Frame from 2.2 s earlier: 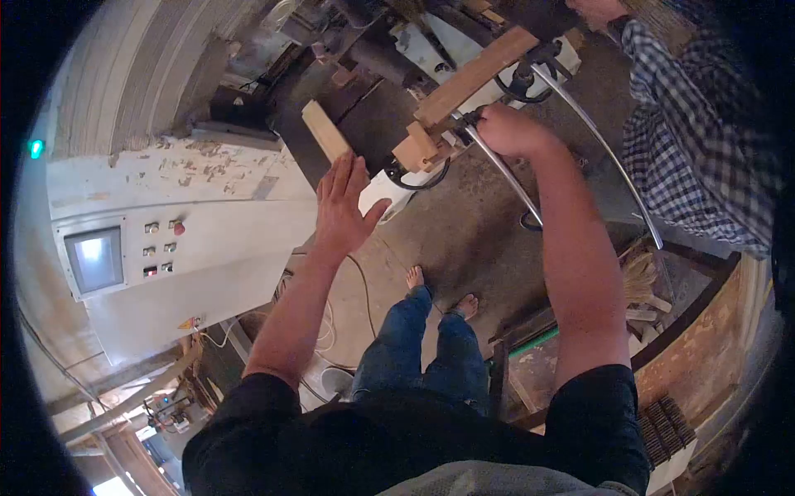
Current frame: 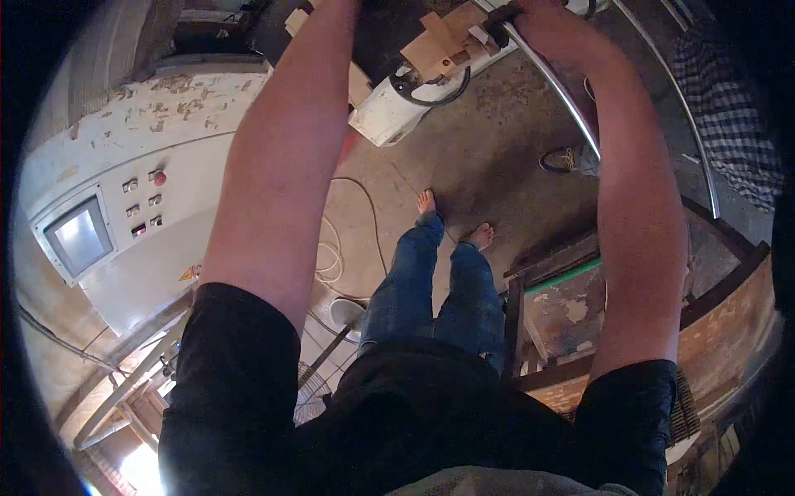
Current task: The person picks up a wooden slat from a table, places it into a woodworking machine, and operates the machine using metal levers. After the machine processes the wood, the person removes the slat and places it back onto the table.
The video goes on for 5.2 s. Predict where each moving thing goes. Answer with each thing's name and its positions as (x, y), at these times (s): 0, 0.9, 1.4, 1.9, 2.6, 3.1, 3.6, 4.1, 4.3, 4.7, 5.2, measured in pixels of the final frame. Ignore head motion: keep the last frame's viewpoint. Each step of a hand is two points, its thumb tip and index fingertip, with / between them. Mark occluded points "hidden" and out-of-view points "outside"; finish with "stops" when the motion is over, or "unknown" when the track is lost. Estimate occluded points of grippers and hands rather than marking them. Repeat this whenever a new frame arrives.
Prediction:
pair of stacked wooden slats: (353, 82) (353, 82) (353, 82) (353, 82) (353, 82) (302, 37) (344, 122) (532, 324) (518, 360) outside (544, 470)
left hand: outside outside outside outside outside (347, 42)/(311, 26) (344, 143)/(333, 116) (441, 272)/(466, 256) (432, 298)/(458, 285) (393, 146)/(406, 133) (358, 53)/(356, 36)
right hand: (516, 21)/(502, 15) (515, 20)/(508, 11) (514, 22)/(503, 14) (526, 20)/(508, 11) (522, 21)/(511, 15) (521, 20)/(510, 14) (431, 129)/(443, 113) (522, 363)/(533, 341) (512, 394)/(526, 376) outside (547, 473)/(545, 471)

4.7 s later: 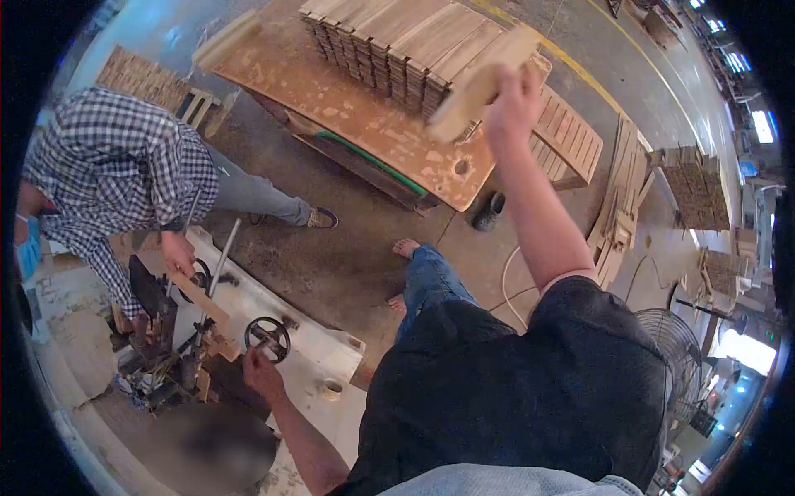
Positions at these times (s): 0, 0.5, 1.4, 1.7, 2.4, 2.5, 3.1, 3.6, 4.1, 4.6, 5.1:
pair of stacked wooden slats: (482, 84) (503, 71) (472, 93) (472, 93) hidden hidden hidden hidden hidden hidden hidden
left hand: (260, 352)/(254, 346) (226, 372)/(222, 374) (230, 367)/(223, 371) (230, 368)/(225, 372) (232, 365)/(230, 367) (234, 367)/(231, 371) (236, 364)/(232, 373) (239, 361)/(234, 372) (237, 366)/(226, 375) stops
right hand: (501, 72)/(504, 66) (510, 63)/(519, 65) (429, 140)/(450, 121) (256, 247)/(249, 223) (225, 242)/(219, 229) (220, 255)/(215, 242) (222, 237)/(229, 228) (220, 266)/(220, 258) (204, 282)/(204, 279) (203, 284)/(206, 277) (198, 300)/(201, 287)

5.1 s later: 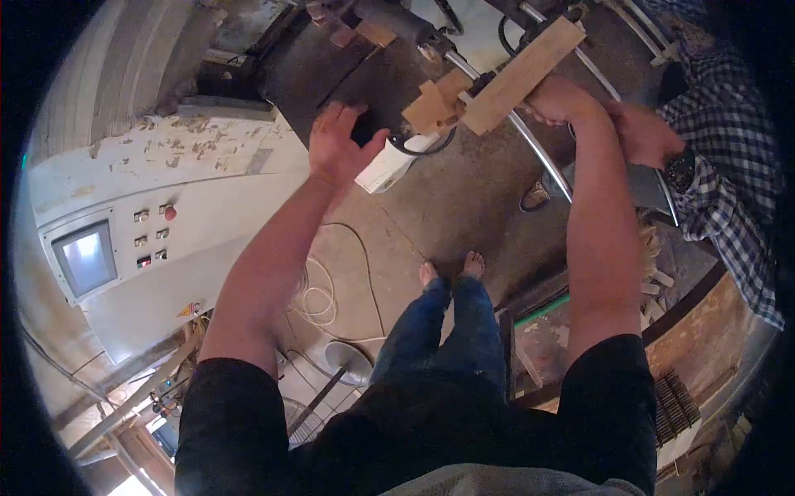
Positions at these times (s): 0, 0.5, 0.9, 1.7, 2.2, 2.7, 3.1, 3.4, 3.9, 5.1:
light wooden slat: (373, 33) (384, 37) (383, 39) (339, 92) (323, 108) stops
light wooden slat: (523, 76) (523, 76) (523, 76) (523, 76) (530, 70) (311, 66) (387, 27) (402, 35) stops
left hand: (382, 133)/(364, 111) (388, 46)/(381, 33) (378, 49)/(370, 25) (370, 119)/(365, 86) (528, 100)/(519, 73) (317, 72)/(295, 62) (359, 17)/(348, 25) (368, 16)/(371, 22) (393, 33)/(377, 36) (393, 33)/(370, 27)
right hand: (508, 95)/(527, 108) (509, 96)/(528, 107) (519, 101)/(526, 102) (513, 96)/(510, 84) (516, 110)/(514, 86) (516, 99)/(523, 106) (520, 117)/(536, 121) (513, 126)/(524, 122) (512, 124)/(522, 117) (516, 116)/(521, 110)

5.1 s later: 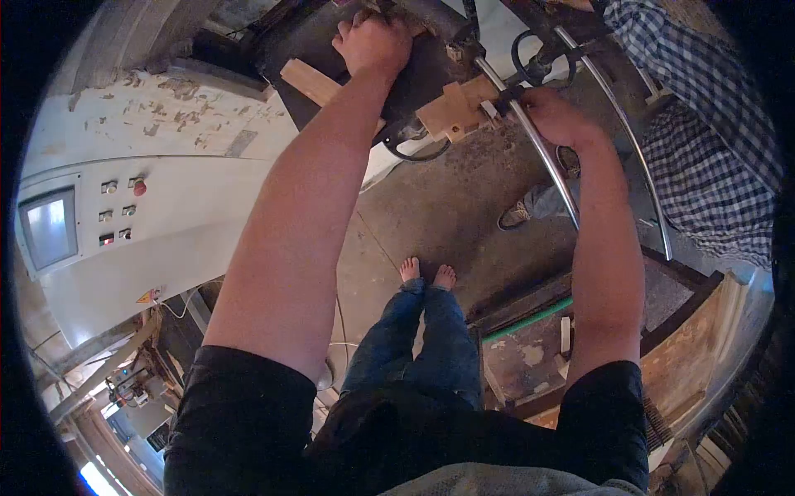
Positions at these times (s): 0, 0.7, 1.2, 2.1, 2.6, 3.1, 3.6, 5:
light wooden slat: (407, 27) (403, 21) (391, 36) (396, 36) (393, 32) (382, 21) stops
left hand: (397, 19)/(375, 14) (402, 19)/(374, 13) (413, 41)/(378, 20) (416, 36)/(373, 19) (410, 38)/(371, 21) (351, 89)/(317, 72) (344, 94)/(312, 76) (345, 91)/(315, 79)
right hand: (509, 111)/(513, 108) (511, 108)/(511, 107) (502, 102)/(502, 105) (492, 91)/(486, 91) (492, 98)/(490, 99) (501, 98)/(494, 96) (496, 98)/(494, 100) (500, 103)/(495, 108)

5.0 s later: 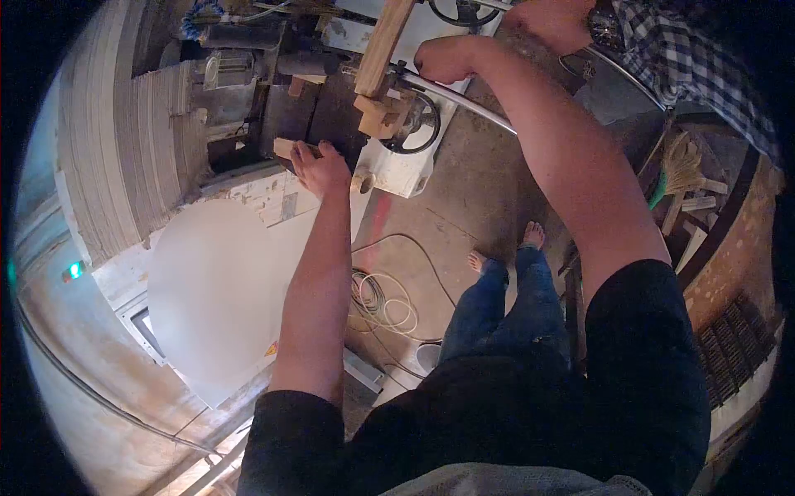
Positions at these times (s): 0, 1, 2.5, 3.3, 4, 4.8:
light wooden slat: (309, 78) (309, 78) hidden (275, 160) (300, 156) (260, 183)
light wooden slat: (386, 37) (386, 37) (386, 37) (386, 37) (386, 37) (376, 9)
left hand: (322, 142)/(299, 144) (320, 143)/(297, 143) (336, 112)/(327, 108) (299, 188)/(294, 183) (320, 143)/(292, 148) (367, 52)/(350, 40)
right hand: (430, 77)/(435, 81) (432, 76)/(436, 78) (423, 69)/(428, 68) (424, 68)/(431, 67) (425, 75)/(433, 69) (413, 73)/(416, 71)

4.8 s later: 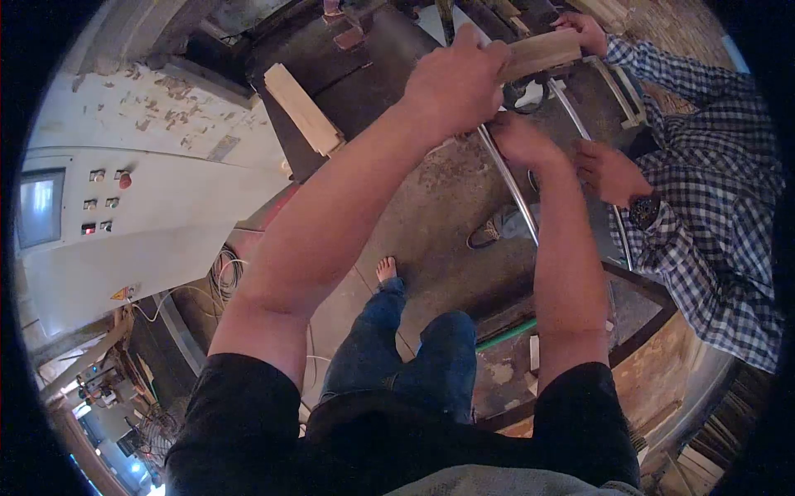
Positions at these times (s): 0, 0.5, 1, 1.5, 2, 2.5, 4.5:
light wooden slat: (515, 60) (341, 54) (391, 44) (383, 34) (386, 37) (392, 42) hidden
left hand: (493, 87)/(489, 64) (322, 49)/(322, 58) (367, 36)/(350, 35) (383, 47)/(358, 46) (382, 41)/(363, 31) (381, 45)/(367, 37) unknown

